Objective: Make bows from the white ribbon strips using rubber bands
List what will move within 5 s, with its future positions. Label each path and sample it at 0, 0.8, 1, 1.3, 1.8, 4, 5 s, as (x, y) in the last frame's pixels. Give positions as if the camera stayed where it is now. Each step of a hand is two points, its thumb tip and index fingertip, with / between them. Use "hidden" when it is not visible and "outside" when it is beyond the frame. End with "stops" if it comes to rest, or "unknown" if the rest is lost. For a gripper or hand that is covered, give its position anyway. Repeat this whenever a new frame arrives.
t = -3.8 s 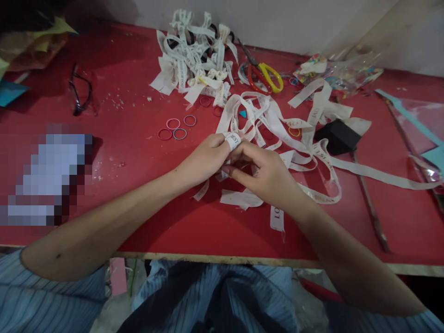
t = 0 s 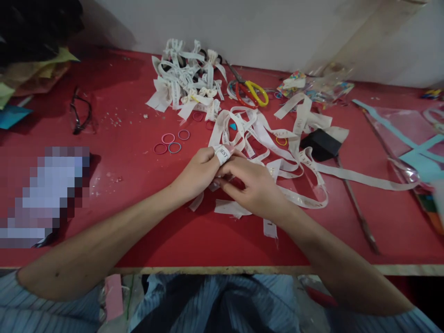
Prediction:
white printed ribbon strip: (222, 155) (217, 151) (216, 152) (215, 151) (213, 150) (215, 153) (215, 154)
yellow rubber band: hidden (216, 168) (221, 167) (220, 169) (222, 166) (219, 156) hidden
left hand: (237, 147)/(239, 167) (233, 138)/(243, 152) (232, 138)/(239, 151) (233, 136)/(240, 151) (227, 133)/(236, 145) (226, 134)/(244, 149) unknown
right hand: (219, 181)/(218, 182) (222, 181)/(216, 178) (219, 181)/(219, 178) (219, 185)/(217, 182) (224, 186)/(224, 182) (220, 171)/(206, 174) (222, 172)/(210, 177)

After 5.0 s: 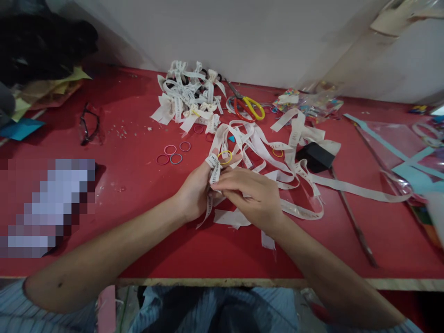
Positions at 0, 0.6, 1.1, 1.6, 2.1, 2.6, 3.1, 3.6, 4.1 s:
right hand: (220, 184)/(210, 188) (224, 177)/(215, 175) (224, 175)/(217, 167) (227, 172)/(217, 169) (224, 176)/(218, 171) (223, 176)/(221, 173) (221, 176)/(216, 171) stops

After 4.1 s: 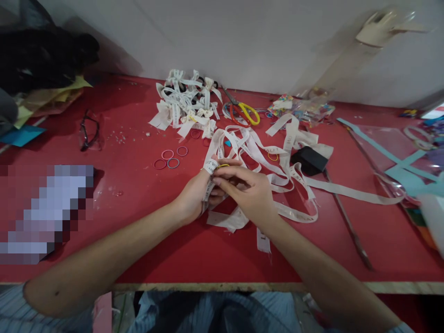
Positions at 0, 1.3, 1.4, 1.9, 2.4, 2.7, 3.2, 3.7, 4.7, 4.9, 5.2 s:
left hand: (224, 154)/(229, 173) (224, 152)/(225, 177) (224, 152)/(224, 177) (223, 154)/(224, 172) (224, 153)/(225, 175) (231, 158)/(234, 169) (223, 154)/(231, 170) (232, 159)/(236, 163) (219, 156)/(218, 178) (217, 155)/(217, 178) (217, 159)/(213, 180)

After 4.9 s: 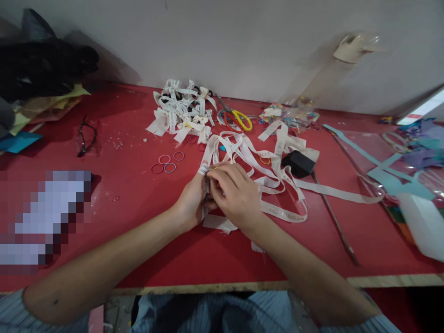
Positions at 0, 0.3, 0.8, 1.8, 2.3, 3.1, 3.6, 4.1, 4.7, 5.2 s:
right hand: (214, 180)/(204, 176) (213, 178)/(204, 174) (212, 179)/(204, 179) (214, 178)/(207, 177) (215, 179)/(209, 179) (216, 177)/(210, 176) (217, 177)/(211, 173) (218, 178)/(210, 171) (218, 177)/(211, 176) (222, 176)/(213, 175)

